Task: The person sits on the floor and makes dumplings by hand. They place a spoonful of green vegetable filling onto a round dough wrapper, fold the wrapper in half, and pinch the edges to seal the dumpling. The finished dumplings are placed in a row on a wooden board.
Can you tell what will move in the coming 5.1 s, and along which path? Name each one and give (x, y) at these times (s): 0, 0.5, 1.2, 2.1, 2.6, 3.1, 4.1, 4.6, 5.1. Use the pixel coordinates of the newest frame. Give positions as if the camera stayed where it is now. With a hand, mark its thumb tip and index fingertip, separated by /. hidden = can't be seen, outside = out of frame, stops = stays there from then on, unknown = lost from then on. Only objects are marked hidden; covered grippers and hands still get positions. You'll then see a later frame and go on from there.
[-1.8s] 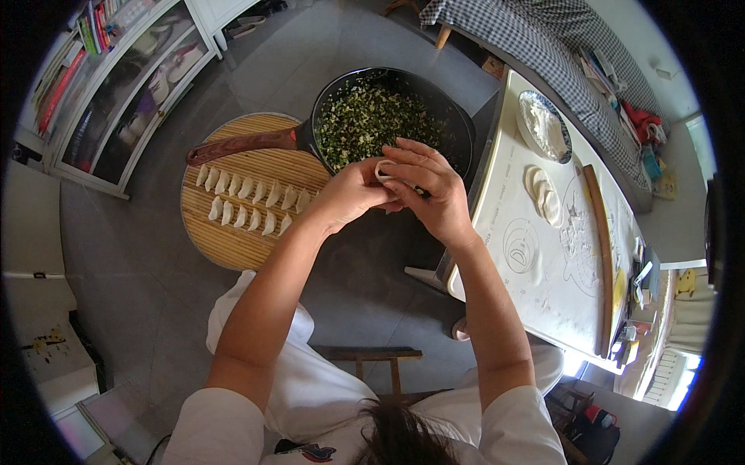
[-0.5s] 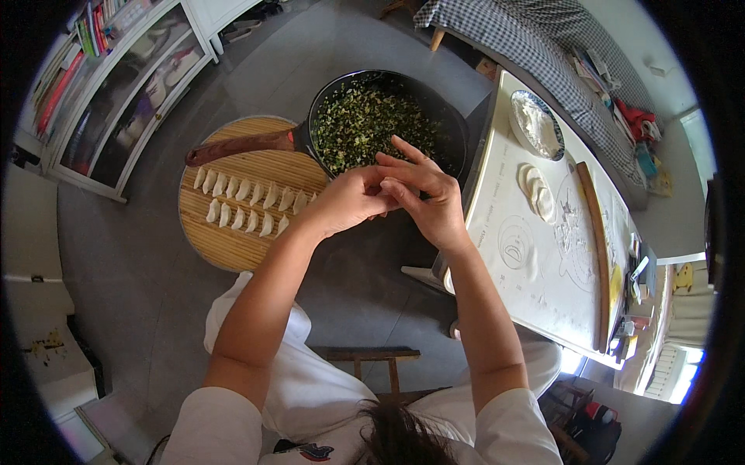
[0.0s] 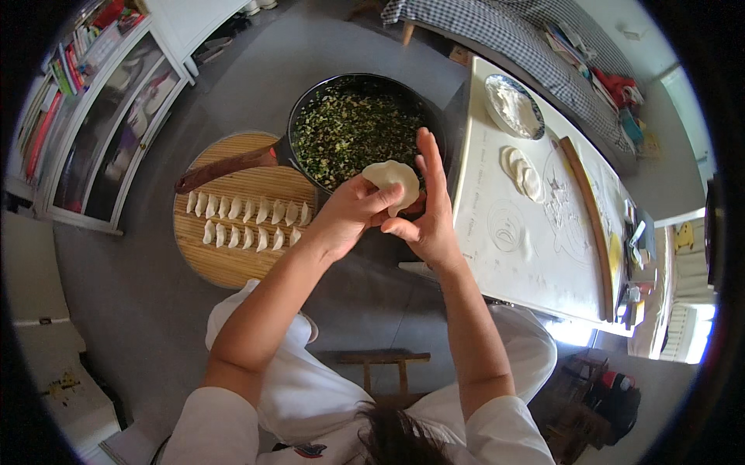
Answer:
hand-folded dumpling: (393, 184) (412, 281) hidden hidden (269, 175) (268, 189) (376, 98) (511, 102) (506, 105)
left hand: (399, 186)/(409, 183) (372, 256)/(419, 239) (432, 464)/(439, 431) (227, 201)/(247, 210) (230, 161)/(284, 170) (230, 157)/(285, 161) (221, 161)/(276, 151) (230, 160)/(278, 154) (225, 160)/(270, 152)
right hand: (374, 236)/(425, 138) (450, 270)/(405, 224) (449, 463)/(427, 427) (241, 204)/(229, 189) (264, 179)/(260, 135) (278, 182)/(271, 169) (397, 82)/(385, 84) (513, 103)/(515, 104) (513, 96)/(515, 95)

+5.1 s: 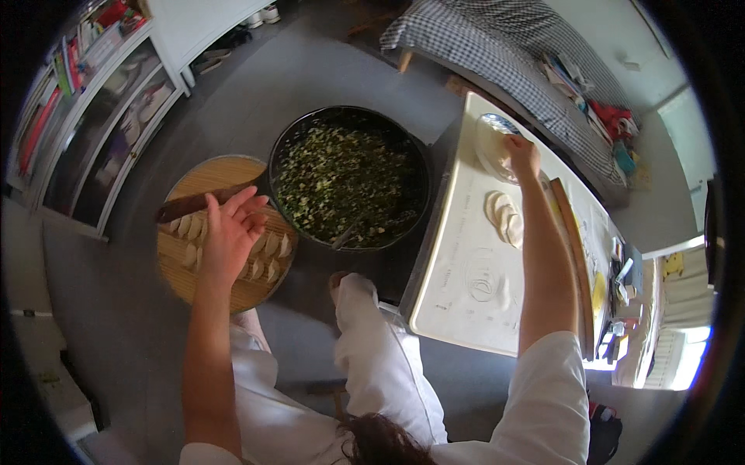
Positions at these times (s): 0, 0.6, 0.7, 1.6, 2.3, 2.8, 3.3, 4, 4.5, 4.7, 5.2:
hand-folded dumpling: (502, 148) (453, 77) (332, 97) (196, 246) (177, 252) stops
round dough wrapper: (514, 229) (514, 229) (514, 229) (514, 229) (514, 229) (514, 229) (514, 229) (514, 229) (517, 231) (518, 232) (508, 212)
left hand: (208, 193)/(254, 187) (91, 250)/(115, 211) (81, 271)/(97, 232) (64, 309)/(66, 276) (80, 273)/(84, 268) (110, 235)/(106, 231) (118, 226)/(115, 220) (119, 220)/(116, 212) (212, 190)/(211, 176) (240, 184)/(243, 174) (287, 195)/(309, 196)
right hand: (509, 138)/(512, 137) (477, 83)/(460, 79) (364, 93)/(346, 94) (194, 238)/(199, 238) (158, 269)/(155, 256) outside/(143, 459) outside (407, 243)/(406, 226) (517, 224)/(520, 216) (521, 224)/(525, 220) (517, 203)/(512, 199)

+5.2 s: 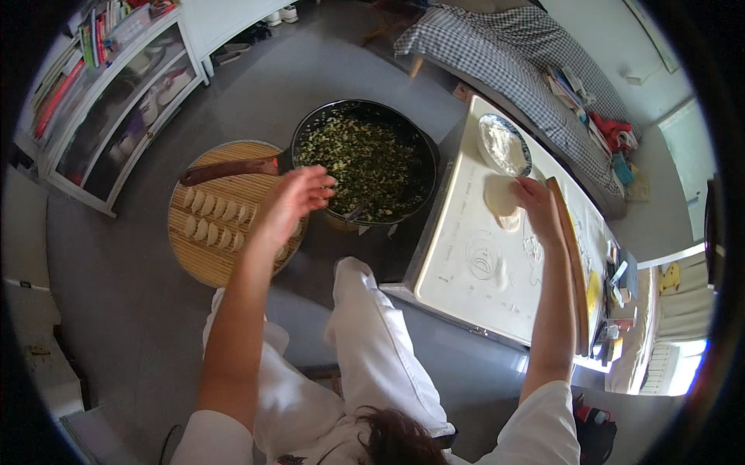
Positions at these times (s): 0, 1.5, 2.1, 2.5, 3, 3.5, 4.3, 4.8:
round dough wrapper: (502, 195) (285, 186) (297, 184) (263, 186) (281, 178) (287, 178) (296, 180) (293, 182)
metal spoon: (355, 213) (355, 213) (355, 213) (345, 209) (334, 205) (361, 185) hidden hidden
left hand: (303, 168)/(322, 172) (273, 167)/(300, 162) (278, 162)/(307, 158) (254, 167)/(280, 158) (261, 165)/(290, 156) (266, 164)/(293, 156) (276, 165)/(302, 160) (271, 168)/(298, 162)
right hand: (510, 186)/(506, 184) (304, 272)/(279, 246) (215, 406)/(193, 395) (300, 258)/(295, 243) (342, 209)/(334, 203) (364, 188)/(369, 184) (362, 205)/(364, 200) (369, 202)/(372, 204)

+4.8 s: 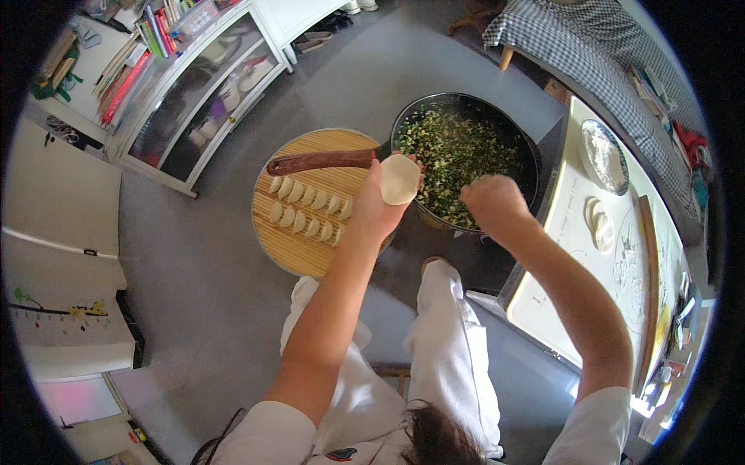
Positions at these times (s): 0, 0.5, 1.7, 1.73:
round dough wrapper: (399, 179) (389, 176) stops
left hand: (372, 160)/(401, 156) (362, 156)/(393, 149) stops
right hand: (473, 207)/(476, 208) (445, 253)/(474, 230) outside/(482, 459) outside/(482, 458)

